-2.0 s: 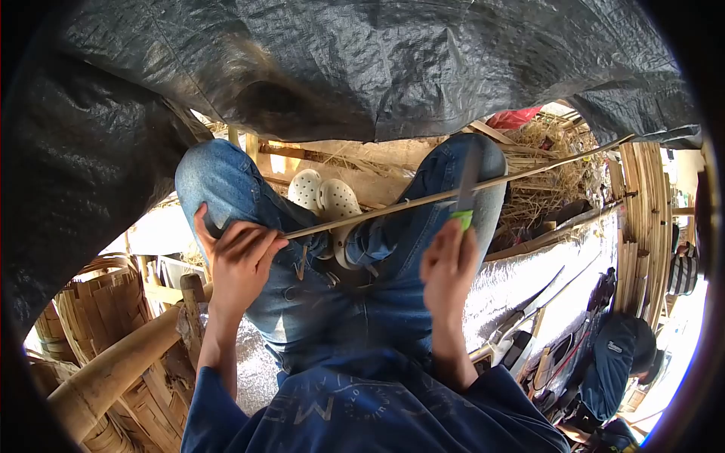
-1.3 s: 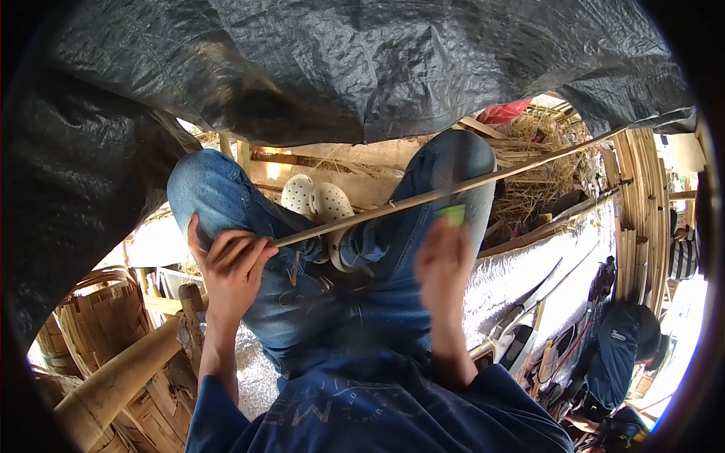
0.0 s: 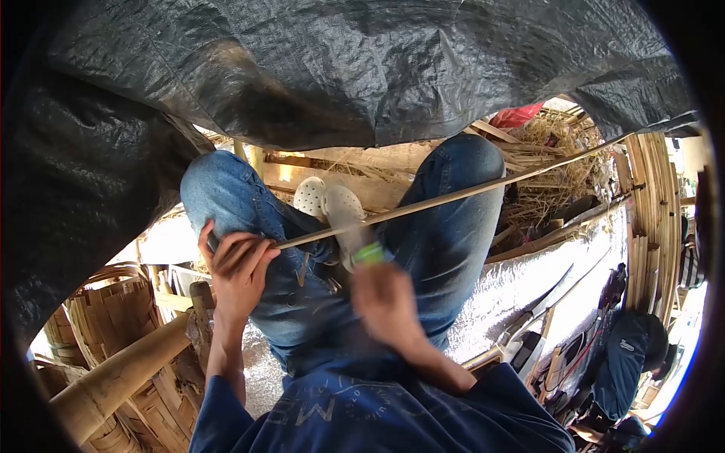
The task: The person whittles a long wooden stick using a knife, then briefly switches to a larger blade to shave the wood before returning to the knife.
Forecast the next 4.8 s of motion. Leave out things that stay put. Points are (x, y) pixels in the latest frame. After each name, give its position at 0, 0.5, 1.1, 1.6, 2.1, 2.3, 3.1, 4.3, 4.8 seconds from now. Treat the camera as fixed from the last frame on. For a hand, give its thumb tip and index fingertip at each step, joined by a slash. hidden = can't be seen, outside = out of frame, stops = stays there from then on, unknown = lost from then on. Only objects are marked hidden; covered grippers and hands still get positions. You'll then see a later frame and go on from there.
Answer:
long flat wooden stick: (431, 203) (431, 204) (425, 207) (434, 185) (464, 164) (476, 174) (422, 164) (361, 142) (340, 139)
small green-handled knife: (362, 247) (341, 257) (392, 224) (334, 229) (513, 167) (501, 162) (387, 170) (418, 148) (418, 111)
left hand: (274, 249)/(267, 244) (281, 254)/(270, 241) (269, 246)/(261, 241) (273, 222)/(262, 217) (242, 207)/(234, 178) (401, 181)/(395, 164) (358, 199)/(354, 170) (294, 189)/(282, 192) (286, 185)/(272, 186)
right hand: (423, 248)/(410, 243) (418, 253)/(401, 246) (397, 248)/(382, 248) (364, 238)/(364, 237) (523, 181)/(498, 187) (510, 174)/(484, 183) (398, 188)/(397, 195) (417, 162)/(426, 173) (401, 127)/(408, 143)

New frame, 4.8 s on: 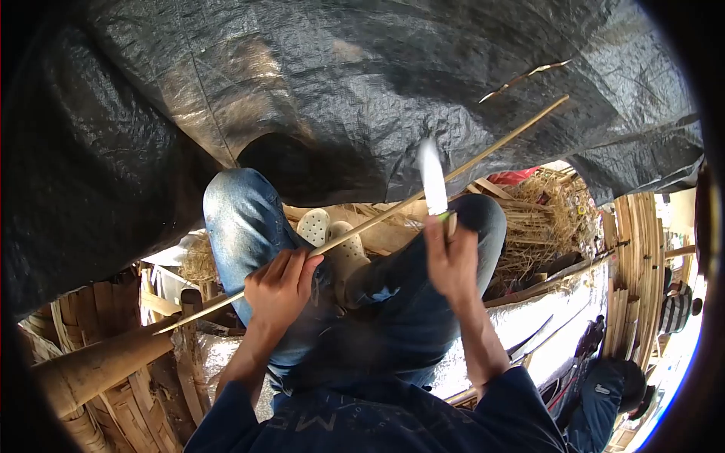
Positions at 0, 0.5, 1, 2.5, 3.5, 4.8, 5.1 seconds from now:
long flat wooden stick: (368, 223) (367, 218) (368, 203) (383, 183) (392, 194) (425, 217) (413, 213)
small green-handled knife: (438, 207) (420, 205) (363, 229) (395, 219) (432, 183) (476, 191) (392, 262)
left hand: (316, 257)/(302, 255) (322, 244)/(309, 239) (321, 228)/(309, 224) (323, 229)/(305, 240) (324, 242)/(302, 249) (336, 332)/(327, 327) (375, 277)/(377, 287)
right hand: (423, 221)/(425, 232) (409, 220)/(420, 243) (363, 238)/(383, 257) (393, 231)/(405, 246) (425, 193)/(430, 212) (448, 193)/(439, 196) (387, 278)/(388, 268)

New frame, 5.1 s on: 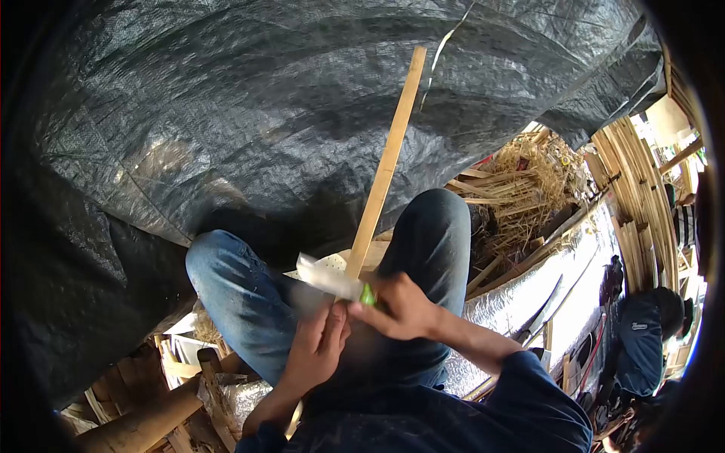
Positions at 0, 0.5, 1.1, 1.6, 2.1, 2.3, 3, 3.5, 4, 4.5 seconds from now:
long flat wooden stick: (362, 240) (380, 244) (376, 274) (382, 321) (379, 316) (382, 313) (404, 309) (376, 320) (389, 324) (380, 316)
small green-handled knife: (356, 291) (418, 213) (390, 268) (405, 308) (410, 296) (389, 356) (388, 350) (382, 387) (435, 262) (423, 259)
left hand: (342, 309)/(349, 316) (351, 334)/(362, 352) (349, 357)/(355, 379) (358, 384)/(373, 394) (361, 393)/(365, 403) (362, 394)/(361, 404) (367, 403)/(370, 413) (351, 383)/(375, 386) (367, 395)/(365, 409) (364, 393)/(365, 407)
right hand: (352, 308)/(355, 296) (405, 230)/(411, 245) (392, 286)/(414, 284) (395, 346)/(411, 332) (404, 326)/(416, 302) (401, 341)/(420, 329) (396, 357)/(411, 340) (385, 399)/(403, 373) (408, 336)/(413, 320) (416, 273)/(437, 284)

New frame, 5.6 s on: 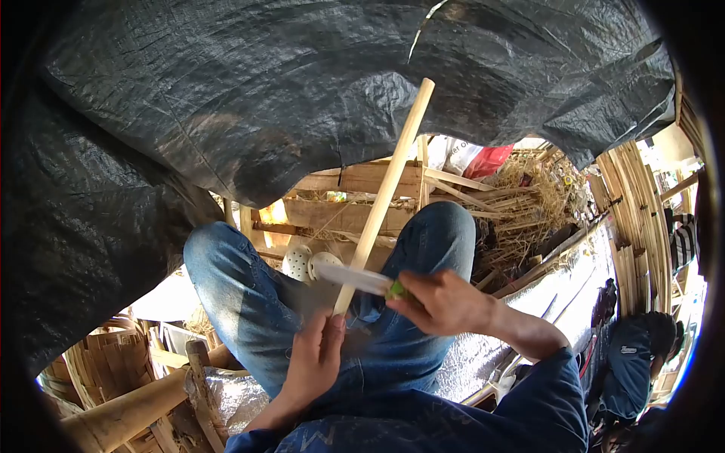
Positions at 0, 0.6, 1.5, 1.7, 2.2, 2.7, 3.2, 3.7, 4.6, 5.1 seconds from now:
long flat wooden stick: (362, 251) (384, 268) (362, 287) (369, 288) (370, 293) (367, 291) (352, 275) (371, 280) (374, 297) (359, 285)
small green-handled knife: (383, 285) (367, 341) (406, 245) (377, 313) (381, 301) (373, 304) (351, 309) (351, 321) (448, 156) (428, 200)
left hand: (337, 319)/(345, 318) (343, 334)/(352, 353) (334, 362)/(339, 377) (332, 362)/(338, 378) (341, 347)/(358, 361) (344, 362)/(342, 342) (335, 350)/(333, 325) (344, 352)/(353, 342) (343, 367)/(353, 367) (327, 360)/(337, 357)
right hand: (397, 306)/(406, 292) (390, 307)/(408, 301) (386, 292)/(403, 292) (392, 277)/(402, 281) (382, 306)/(402, 303) (394, 270)/(409, 271) (369, 317)/(395, 316) (384, 318)/(413, 303) (434, 198)/(443, 222) (434, 213)/(445, 238)

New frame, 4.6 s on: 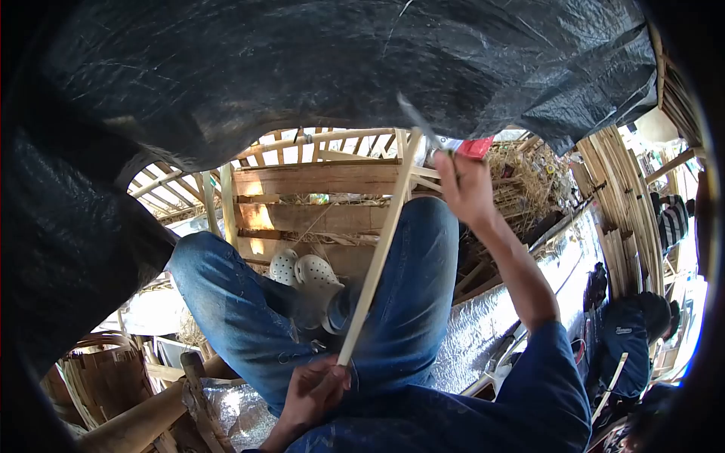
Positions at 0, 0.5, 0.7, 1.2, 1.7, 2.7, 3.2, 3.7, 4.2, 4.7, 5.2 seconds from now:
long flat wooden stick: (367, 294) (350, 283) (370, 290) (359, 286) (348, 282) (355, 302) (347, 304) (349, 286) (345, 290) (329, 316) (325, 320)
small green-handled knife: (436, 143) (415, 190) (395, 262) (384, 286) (381, 244) (422, 229) (464, 337) (458, 346) stops
machete with dark handle: (515, 332) (515, 332) (515, 332) (515, 332) (515, 332) (515, 332) (515, 332) (522, 309) (527, 220) (326, 237) (347, 197)
left hand: (342, 369)/(351, 368) (324, 363)/(334, 359) (331, 358)/(349, 367) (329, 347)/(352, 352) (323, 337)/(335, 363) (361, 274)/(375, 286) (346, 254)/(355, 266) (356, 253)/(370, 278) (350, 251)/(361, 281) (339, 285)/(350, 310) (328, 296)/(342, 320)
right hand: (421, 189)/(432, 214) (422, 204)/(435, 229) (397, 268)/(411, 274) (388, 300)/(403, 289) (386, 245)/(406, 233) (414, 246)/(418, 248) (461, 343)/(463, 347) (503, 333)/(502, 338) (507, 287)/(502, 293) (415, 287)/(410, 266) (424, 283)/(414, 262)

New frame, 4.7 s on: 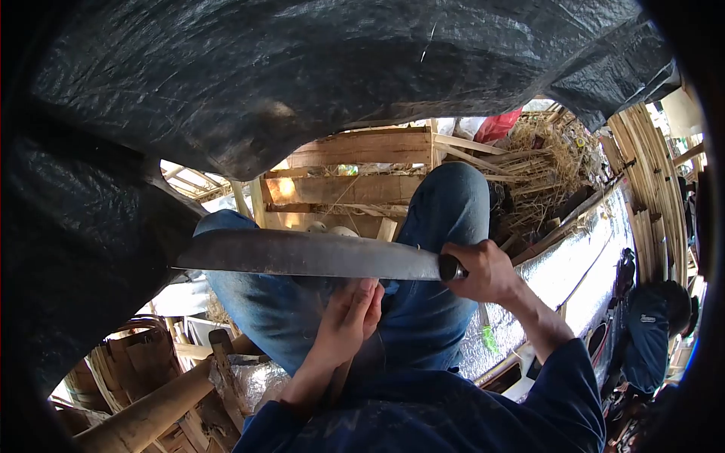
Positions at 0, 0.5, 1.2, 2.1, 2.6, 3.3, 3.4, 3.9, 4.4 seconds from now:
long flat wooden stick: (357, 308) (353, 312) (359, 304) (359, 297) (336, 304) (329, 306) (333, 307) (315, 296) (312, 309)
small green-handled knife: (486, 327) (486, 327) (486, 327) (487, 322) (458, 223) (364, 256) (368, 241) (344, 213) (347, 217)
machete with dark handle: (346, 257) (370, 206) (576, 265) (539, 280) stops
left hand: (368, 277)/(378, 301) (356, 288)/(371, 311) (352, 269)/(359, 290) (363, 271)/(375, 280) (342, 270)/(360, 289) (333, 277)/(349, 302) (333, 276)/(351, 300) (317, 252)/(332, 269) (302, 260)/(327, 279)
right hand: (446, 273)/(441, 251) (454, 269)/(445, 247) (524, 306)/(527, 309) (484, 328)/(491, 322) (456, 226)/(461, 212) (376, 251)/(369, 241) (372, 247)/(365, 233) (353, 208)/(350, 197) (344, 223)/(362, 226)

